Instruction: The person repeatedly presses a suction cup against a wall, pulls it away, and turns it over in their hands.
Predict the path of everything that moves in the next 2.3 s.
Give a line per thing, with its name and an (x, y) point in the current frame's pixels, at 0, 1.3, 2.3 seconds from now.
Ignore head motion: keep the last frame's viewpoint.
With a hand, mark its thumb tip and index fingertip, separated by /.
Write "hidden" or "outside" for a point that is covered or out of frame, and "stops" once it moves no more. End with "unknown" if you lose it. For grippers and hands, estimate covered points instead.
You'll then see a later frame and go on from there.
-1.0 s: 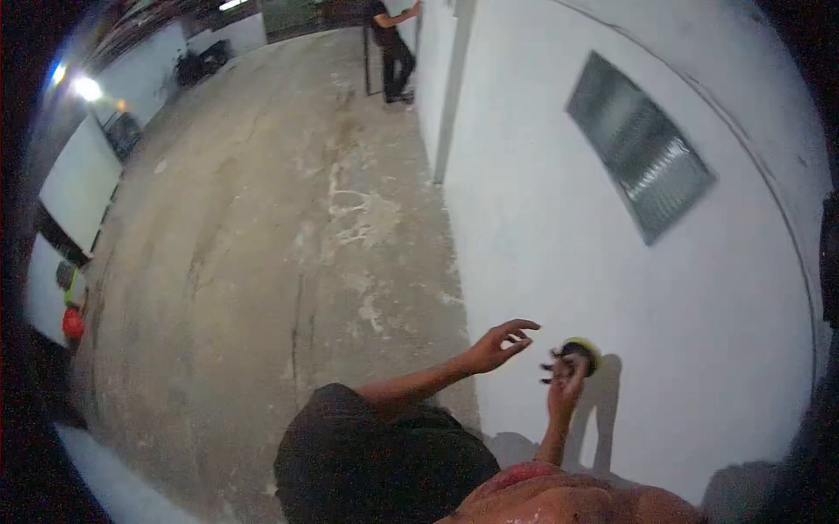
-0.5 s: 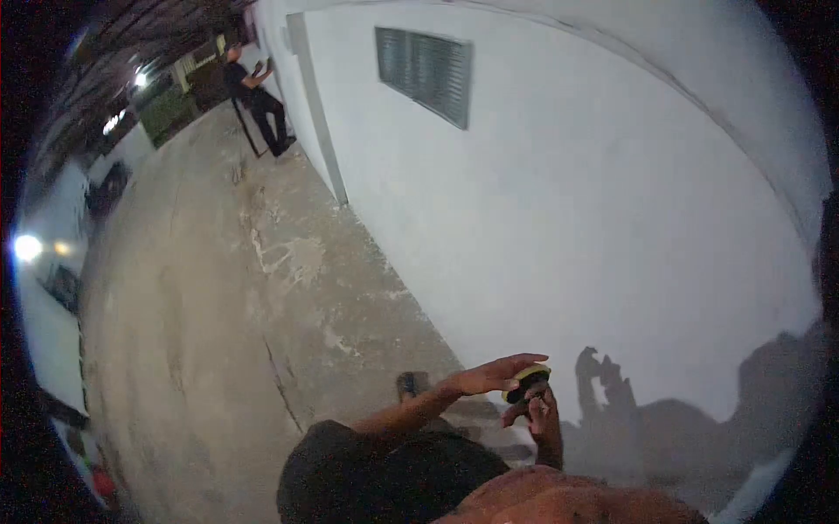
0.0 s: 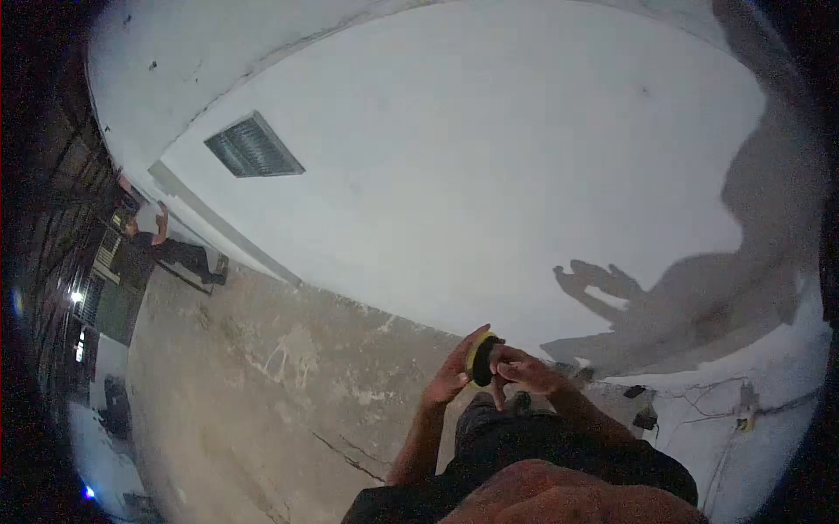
black and yellow suction cup: (484, 358) (394, 379) (455, 239)
left hand: (466, 375)/(485, 324) (391, 398)/(376, 363) (468, 285)/(443, 256)
right hand: (503, 360)/(492, 367) (413, 379)/(411, 378) (459, 254)/(446, 261)

